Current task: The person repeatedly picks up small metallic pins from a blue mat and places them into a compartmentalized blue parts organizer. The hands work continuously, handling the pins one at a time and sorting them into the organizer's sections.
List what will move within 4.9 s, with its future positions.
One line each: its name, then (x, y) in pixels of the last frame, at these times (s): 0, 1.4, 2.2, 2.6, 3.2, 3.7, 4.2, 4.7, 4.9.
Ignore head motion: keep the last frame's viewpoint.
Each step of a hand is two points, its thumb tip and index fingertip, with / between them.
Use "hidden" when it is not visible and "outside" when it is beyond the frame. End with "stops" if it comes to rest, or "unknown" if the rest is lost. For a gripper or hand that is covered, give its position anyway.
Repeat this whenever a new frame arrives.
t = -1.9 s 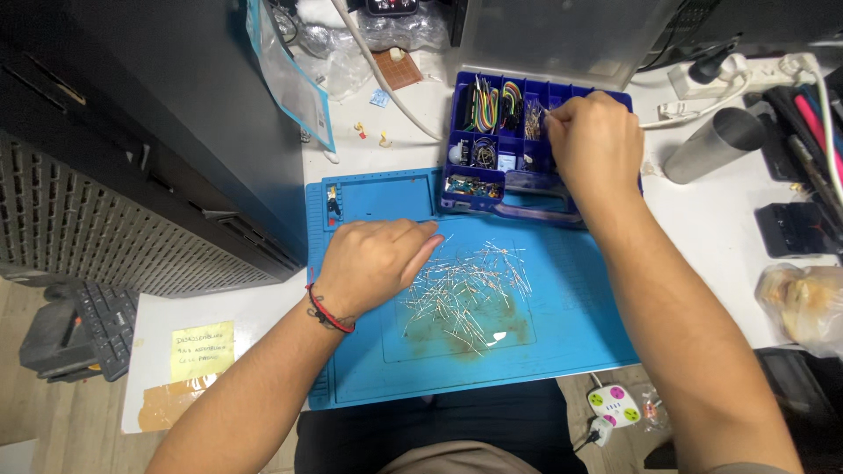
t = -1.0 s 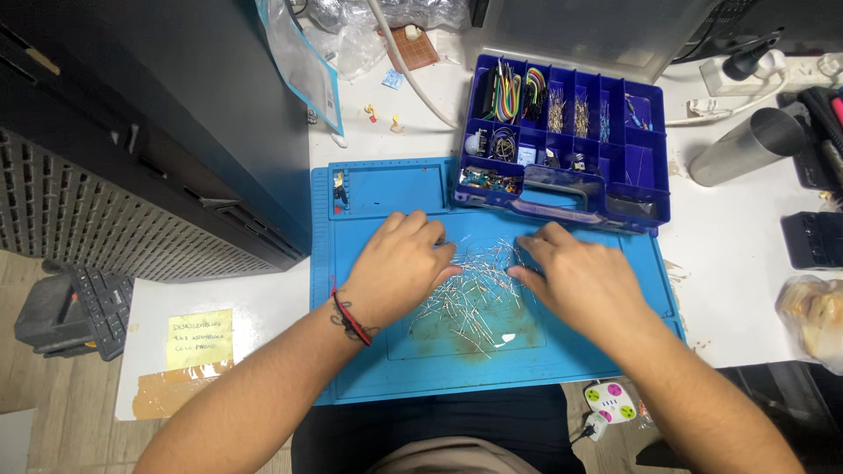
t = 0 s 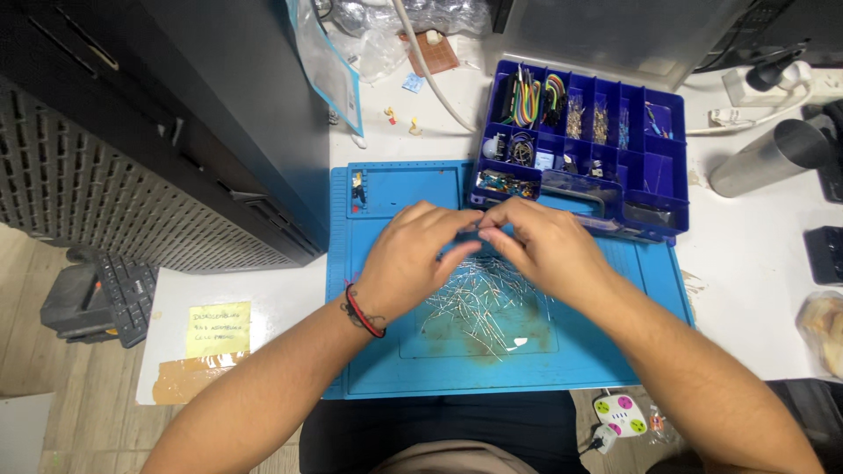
small bunch of thin resistors: (477, 229) (458, 214) (453, 207) (469, 224) (470, 227) (475, 227) (478, 236) (477, 255) (481, 257)
left hand: (477, 248)/(479, 217) (454, 209)/(460, 204) (450, 207)/(454, 202) (466, 222)/(468, 216) (466, 227)/(466, 221) (468, 229)/(471, 223) (471, 237)/(474, 232) (479, 264)/(486, 252) (481, 268)/(487, 261)
right hand: (486, 232)/(485, 226) (477, 244)/(476, 240) (481, 239)/(486, 233) (476, 232)/(473, 224) (477, 228)/(483, 221) (487, 231)/(481, 227) (486, 232)/(483, 225) (482, 249)/(480, 248) (484, 250)/(483, 251)

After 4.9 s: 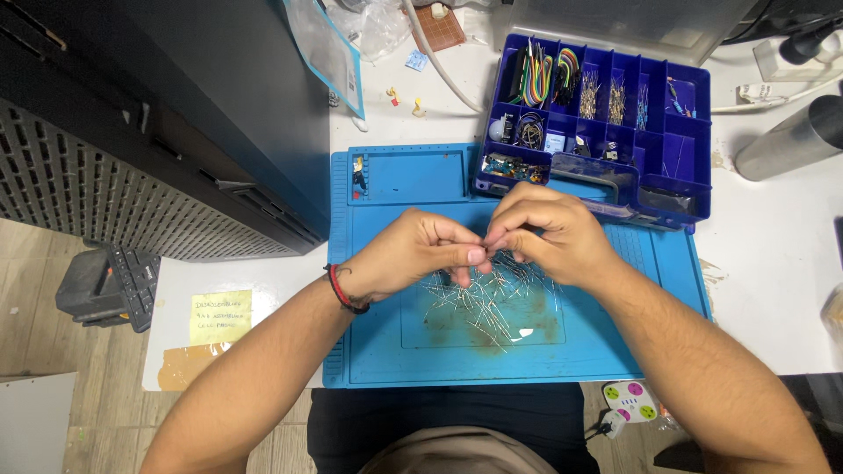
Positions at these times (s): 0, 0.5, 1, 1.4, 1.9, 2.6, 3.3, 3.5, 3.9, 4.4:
small bunch of thin resistors: (485, 246) (463, 220) (461, 217) (472, 229) (470, 214) (470, 213) (471, 201) (472, 204) (473, 203) (477, 214)
left hand: (485, 257)/(492, 250) (459, 222)/(467, 216) (455, 217)/(462, 212) (461, 234)/(469, 228) (458, 216)/(467, 212) (464, 213)/(470, 210) (460, 205)/(466, 203) (464, 211)/(471, 209) (468, 213)/(475, 206) (467, 218)/(477, 209)
right hand: (489, 239)/(488, 240) (482, 239)/(483, 222) (475, 252)/(482, 248) (486, 232)/(485, 228) (484, 229)/(482, 208) (482, 223)/(484, 201) (500, 200)/(507, 189) (491, 211)/(498, 202) (483, 214)/(501, 193) (479, 226)/(480, 197)

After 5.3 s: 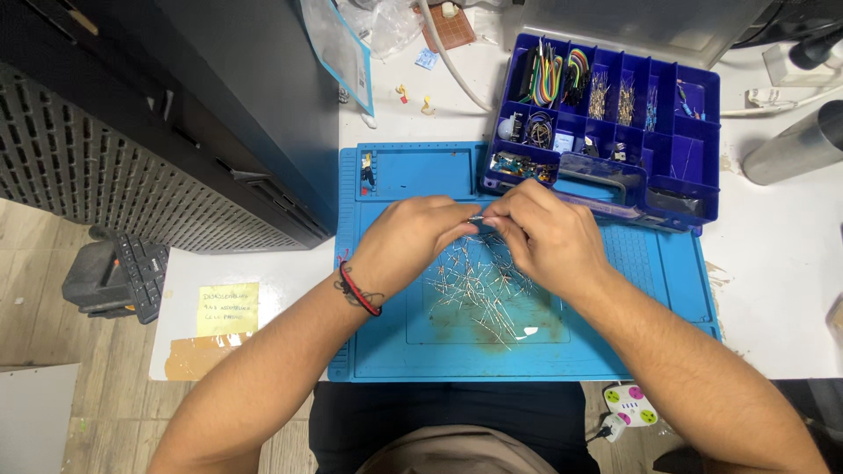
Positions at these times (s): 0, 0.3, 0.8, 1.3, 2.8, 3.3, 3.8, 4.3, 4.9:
small bunch of thin resistors: (479, 219) (475, 224) (475, 223) (478, 225) (479, 218) (486, 218) (473, 211) (474, 224) (518, 189)
single thin resistor: hidden hidden hidden hidden (533, 189) (682, 92) hidden hidden hidden
left hand: (471, 227)/(482, 217) (460, 231)/(468, 230) (470, 229)/(478, 224) (470, 233)/(481, 230) (469, 224)/(480, 218) (474, 224)/(479, 232) (473, 220)/(477, 238) (476, 240)/(473, 215) (477, 222)/(482, 193)
right hand: (494, 213)/(494, 217) (487, 220)/(489, 223) (487, 219)/(490, 222) (482, 225)/(491, 225) (531, 183)/(532, 184) (684, 101)/(695, 85) (486, 233)/(481, 193) (482, 222)/(483, 222) (536, 189)/(540, 197)

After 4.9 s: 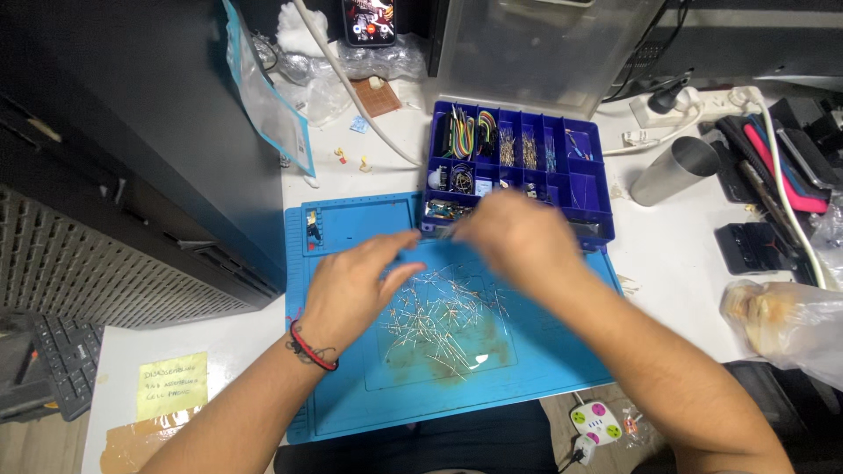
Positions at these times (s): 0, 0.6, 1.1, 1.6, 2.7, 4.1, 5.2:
pile of loose metal pins: (440, 317) (440, 317) (440, 317) (404, 328) (415, 313) (415, 312) (408, 311)
left hand: (418, 265)/(420, 238) (389, 261)/(384, 263) (359, 279)/(351, 286) (341, 272)/(348, 275) (382, 301)/(373, 282) (409, 329)/(399, 325) (399, 322)/(397, 305)
right hand: (466, 230)/(471, 237) (531, 131)/(545, 122) (422, 286)/(434, 283) (391, 320)/(379, 256) (458, 383)/(459, 337) (440, 342)/(437, 320) (421, 333)/(425, 315)

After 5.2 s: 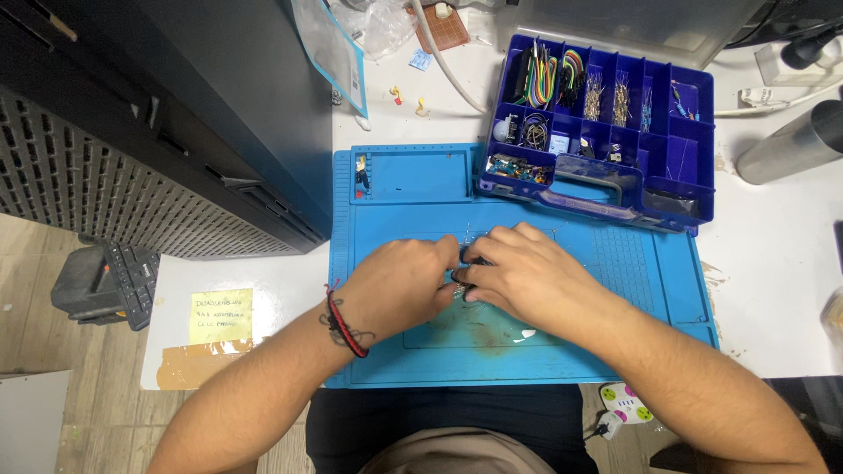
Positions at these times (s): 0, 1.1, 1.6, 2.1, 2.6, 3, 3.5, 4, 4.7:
pile of loose metal pins: (464, 279) (497, 285) (497, 285) (497, 285) (497, 285) (497, 285) (497, 285) (497, 285) (492, 271)
bundle of metal pins: hidden (486, 236) (470, 237) (473, 240) (562, 167) (625, 52) (623, 75) (621, 101) (621, 101)
left hand: (446, 284)/(445, 265) (476, 254)/(493, 218) (456, 232)/(463, 230) (456, 244)/(463, 245) (472, 233)/(461, 192) (476, 247)/(462, 221) (472, 249)/(453, 234) (454, 260)/(448, 230) (469, 277)/(468, 267)
right hand: (467, 299)/(473, 280) (486, 236)/(486, 238) (477, 239)/(469, 235) (487, 238)/(494, 244) (572, 168)/(565, 175) (629, 72)/(616, 95) (591, 82)/(615, 57) (562, 206)/(567, 200) (527, 284)/(524, 259)

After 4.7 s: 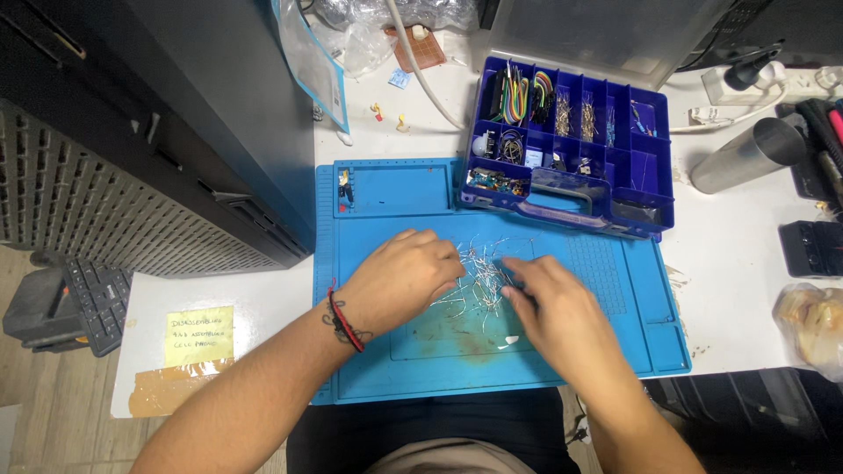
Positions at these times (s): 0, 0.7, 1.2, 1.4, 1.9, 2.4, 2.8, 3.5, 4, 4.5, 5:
left hand: (453, 287)/(452, 278) (440, 271)/(439, 264) (449, 266)/(458, 253) (445, 271)/(447, 259) (478, 291)/(462, 292) (460, 264)/(452, 267) (441, 231)/(444, 225) (447, 241)/(448, 239) (461, 245)/(462, 240) (472, 251)/(478, 244) (468, 253)/(474, 257)
right hand: (509, 292)/(505, 268) (518, 298)/(504, 291) (512, 299)/(487, 278) (517, 300)/(485, 273) (501, 269)/(505, 269) (488, 273)/(496, 273) (483, 269)/(495, 270) (502, 251)/(506, 254) (492, 246)/(492, 248) (488, 247)/(486, 245) (485, 246)/(474, 234)

